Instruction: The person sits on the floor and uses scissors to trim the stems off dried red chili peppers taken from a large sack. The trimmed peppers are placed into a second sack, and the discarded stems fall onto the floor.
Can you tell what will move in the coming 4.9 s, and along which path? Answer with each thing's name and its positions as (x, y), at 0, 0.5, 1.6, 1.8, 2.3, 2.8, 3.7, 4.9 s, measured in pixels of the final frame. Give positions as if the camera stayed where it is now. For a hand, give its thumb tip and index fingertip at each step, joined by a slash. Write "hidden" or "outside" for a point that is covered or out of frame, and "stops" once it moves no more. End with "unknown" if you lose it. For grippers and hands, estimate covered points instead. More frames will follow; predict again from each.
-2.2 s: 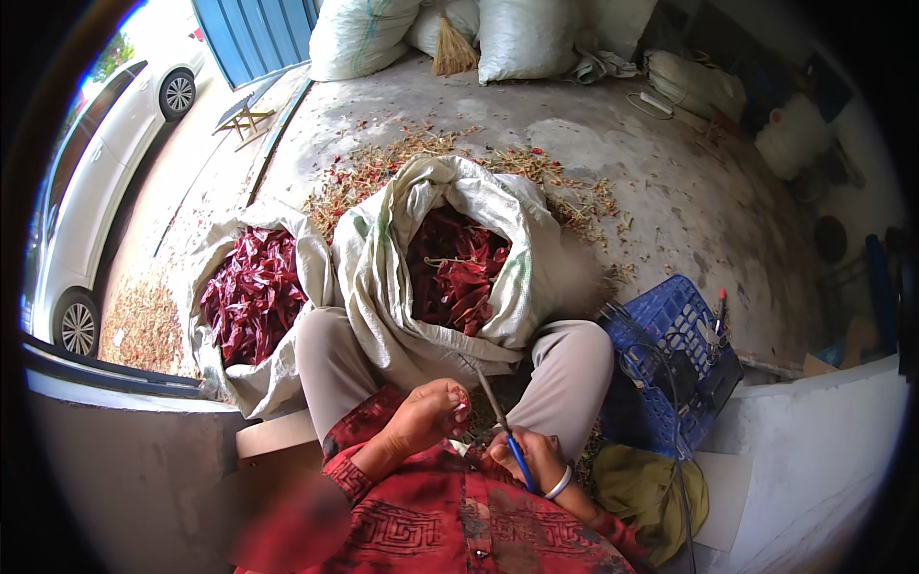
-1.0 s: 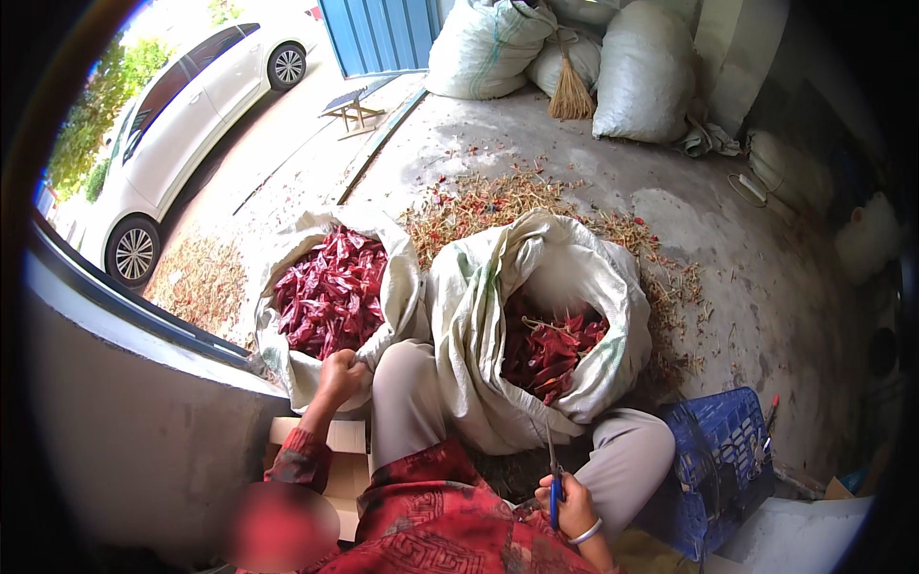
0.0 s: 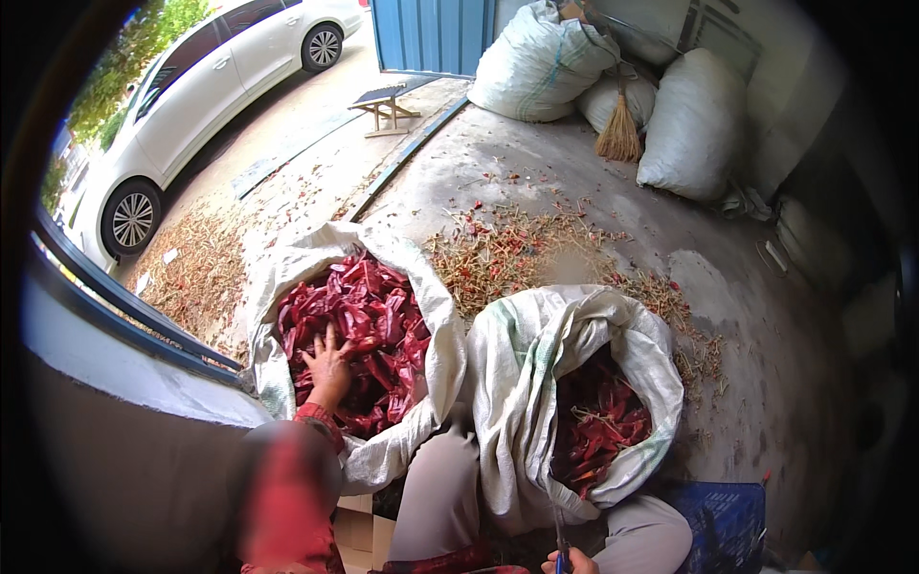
blue-handled scissors: (561, 548) (553, 534) (580, 571) (583, 559) (577, 561) outside outside outside
dried red chili pepper: hidden hidden (569, 430) (543, 425) (565, 534) (574, 562) (570, 573) (567, 559)
left hand: (349, 364)/(349, 343) (299, 388)/(295, 379) (566, 436)/(564, 427) (539, 423)/(539, 418) (554, 529)/(559, 520) (582, 570)/(560, 565) outside/(573, 570) (574, 568)/(564, 566)
right hand: (543, 564)/(557, 556) (536, 551)/(548, 544) outside outside/(568, 569) outside/(580, 572) outside outside outside

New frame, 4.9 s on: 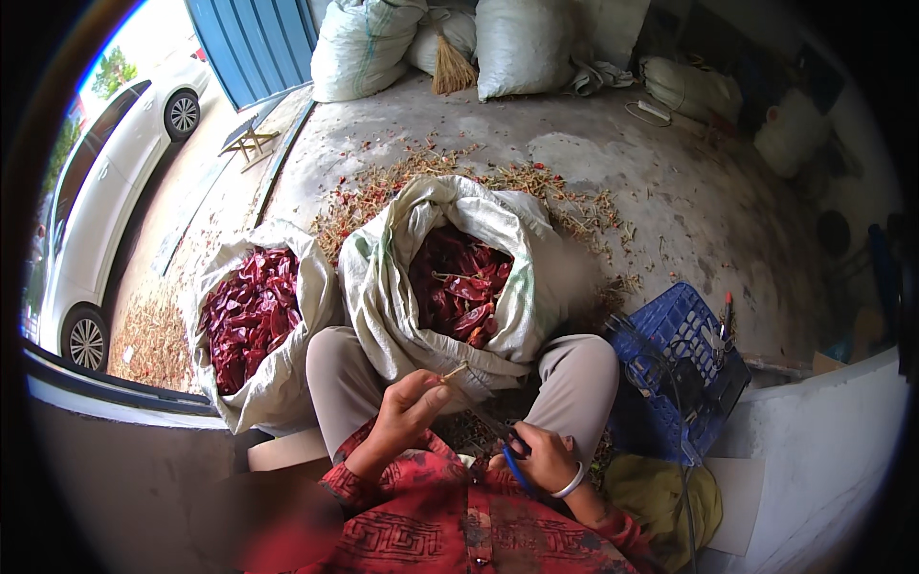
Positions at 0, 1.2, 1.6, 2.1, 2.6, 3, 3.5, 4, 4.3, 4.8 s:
blue-handled scissors: (503, 436) (507, 446) (514, 446) (537, 426) (534, 426) (524, 412) (523, 371) (554, 355) (545, 366) (523, 380)
dried red chili pepper: (437, 383) (472, 406) (493, 412) hidden hidden hidden hidden hidden hidden hidden
dried red chili pepper: hidden hidden hidden hidden (430, 284) (417, 305) (464, 362) (413, 348) (276, 332) hidden
dried red chili pepper: hidden hidden hidden hidden (447, 294) (438, 304) (475, 388) (483, 368) (483, 386) (479, 386)
left hand: (446, 390)/(444, 395) (480, 419)/(478, 423) (500, 420)/(498, 427) (474, 357)/(480, 344) (433, 306)/(428, 305) (428, 308)/(427, 310) (467, 384)/(472, 377) (403, 352)/(413, 358) (253, 311)/(272, 303) (461, 391)/(464, 362)
right hand: (490, 460)/(514, 445) (495, 464)/(511, 454) (499, 468)/(511, 460) (530, 434)/(515, 459) (519, 436)/(514, 456) (507, 422)/(506, 438) (491, 383)/(498, 379) (514, 373)/(515, 375) (509, 382)/(514, 386) (488, 394)/(497, 393)

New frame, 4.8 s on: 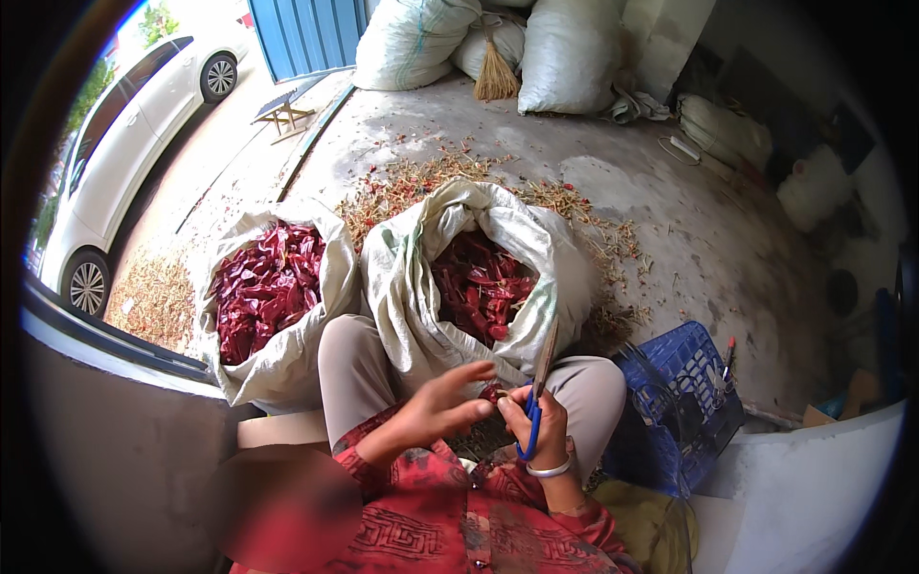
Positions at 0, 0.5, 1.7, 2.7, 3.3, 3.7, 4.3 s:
blue-handled scissors: (537, 393) (556, 399) (507, 382) (517, 420) (511, 441) (503, 439) (514, 433)
dried red chili pepper: (494, 393) (501, 418) (437, 380) (466, 346) (476, 393) (481, 392) (482, 406)
left hand: (480, 396)/(483, 368) (506, 424)/(500, 430) (442, 369)/(440, 378) (467, 350)/(471, 338) (472, 381)/(478, 373) (477, 377)/(483, 367) (478, 391)/(483, 383)
right hand: (502, 402)/(510, 403) (515, 409)/(516, 415) (498, 376)/(493, 401) (501, 445)/(530, 440) (513, 458)/(503, 473) (512, 453)/(491, 473) (489, 467)/(526, 452)

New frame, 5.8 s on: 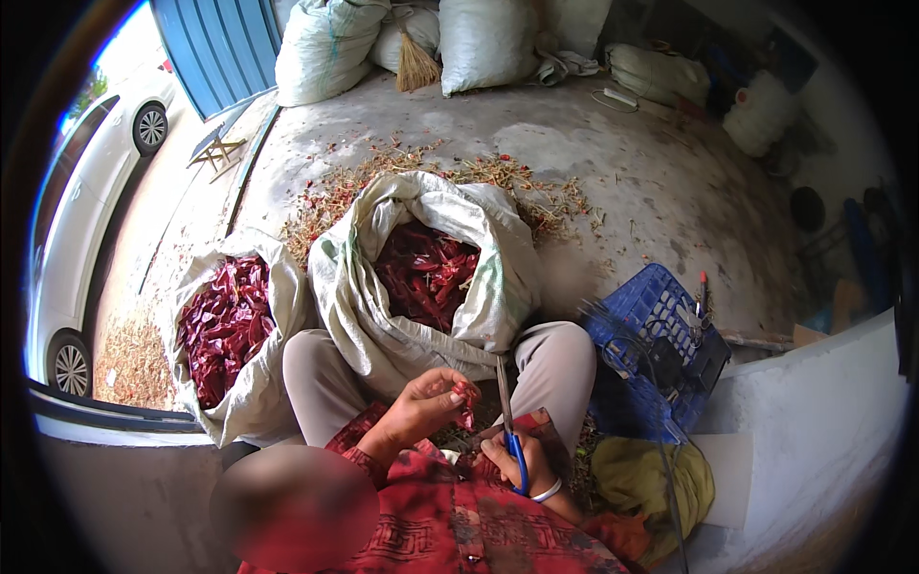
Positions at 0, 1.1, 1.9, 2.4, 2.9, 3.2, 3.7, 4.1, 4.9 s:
blue-handled scissors: (510, 430) (447, 342) (457, 347) (468, 385) (482, 422) (492, 419) (504, 435) (512, 417) (499, 408)
dried red chili pepper: hidden hidden (409, 301) (424, 350) (451, 369) (458, 391) (482, 399) hidden hidden
left hand: (457, 394)/(464, 384) (298, 350)/(301, 349) (416, 310)/(409, 298) (434, 353)/(428, 369) (457, 379)/(455, 388) (461, 398)/(464, 393) (485, 403)/(481, 409) (437, 343)/(444, 335) (442, 344)/(442, 337)
right hand: (484, 445)/(493, 453) (441, 335)/(436, 365) (443, 372)/(471, 369) (454, 405)/(481, 400) (500, 430)/(469, 456) (480, 446)/(502, 429) (491, 448)/(492, 457) (506, 431)/(480, 439) (484, 424)/(473, 431)

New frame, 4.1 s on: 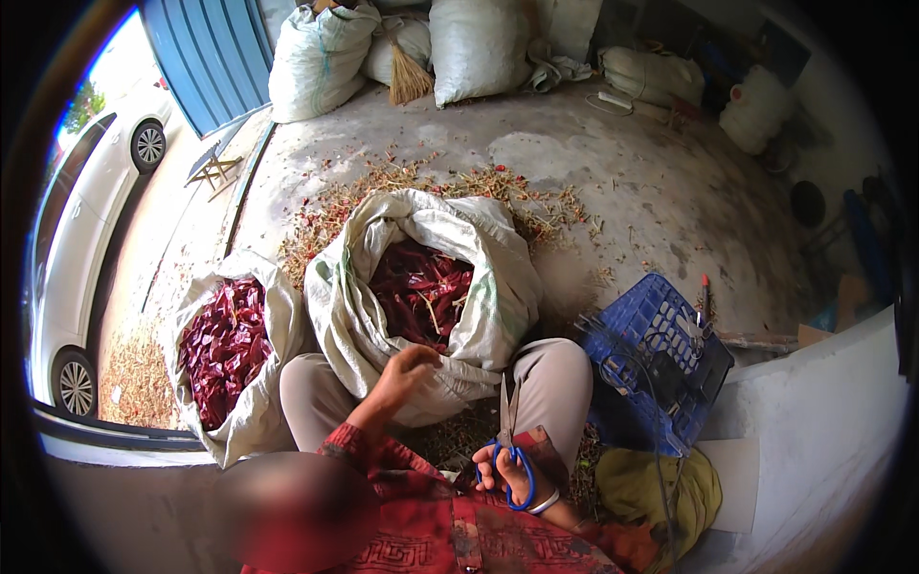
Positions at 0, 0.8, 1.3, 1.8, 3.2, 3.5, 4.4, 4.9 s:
blue-handled scissors: (507, 439) (495, 429) (486, 429) (483, 432) (497, 446) (501, 447) (506, 452) (501, 461)
dried red chili pepper: hidden hidden (421, 347) (418, 381) (461, 413) (467, 419) (460, 399) (461, 402)
left hand: (430, 366)/(437, 358) (437, 364)/(438, 357) (423, 351)/(423, 347) (443, 404)/(440, 392) (462, 424)/(464, 415) (468, 433)/(468, 422) (472, 435)/(472, 425) (468, 429)/(468, 421)
right hand: (501, 454)/(476, 461) (479, 446)/(469, 452) (466, 450)/(478, 444) (464, 454)/(498, 446) (483, 472)/(508, 454) (481, 478)/(518, 453) (484, 477)/(524, 459) (478, 478)/(499, 473)

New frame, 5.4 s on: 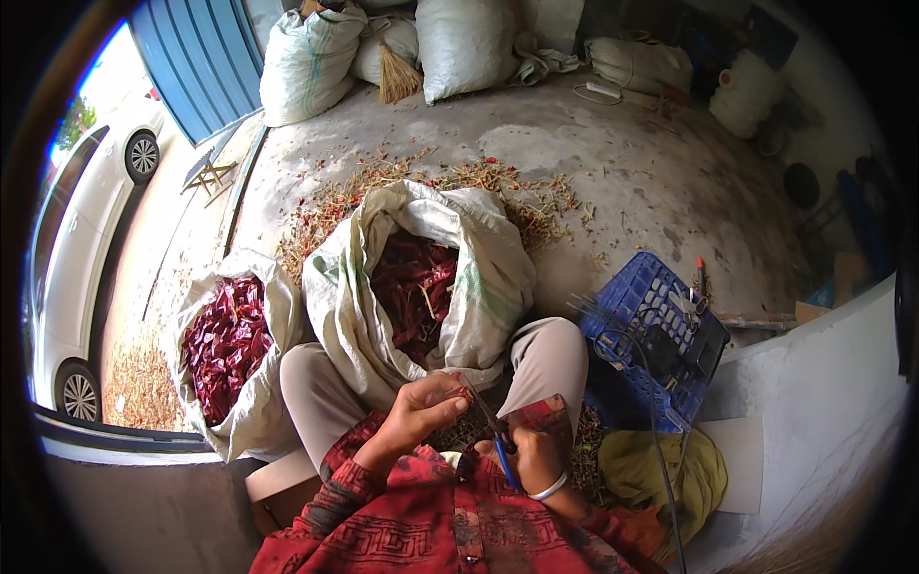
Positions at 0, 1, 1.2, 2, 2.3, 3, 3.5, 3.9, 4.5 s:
blue-handled scissors: (497, 429) (474, 412) (471, 409) (475, 403) (469, 391) (478, 396) (476, 425) (480, 417) (479, 425)
dried red chili pepper: hidden hidden hidden (381, 298) (399, 320) (394, 335) (430, 360) (427, 355) (437, 389)
left hand: (461, 401)/(463, 397) (404, 339)/(412, 311) (383, 344)/(389, 322) (382, 313)/(384, 303) (399, 348)/(404, 342) (417, 381)/(412, 359) (437, 395)/(438, 388) (431, 393)/(433, 384) (429, 418)/(432, 406)
right hand: (479, 446)/(509, 443) (465, 433)/(484, 430) (462, 432)/(482, 430) (460, 425)/(480, 424) (454, 421)/(471, 405) (465, 427)/(498, 410) (471, 444)/(467, 449) (466, 452)/(487, 419) (468, 460)/(496, 415)

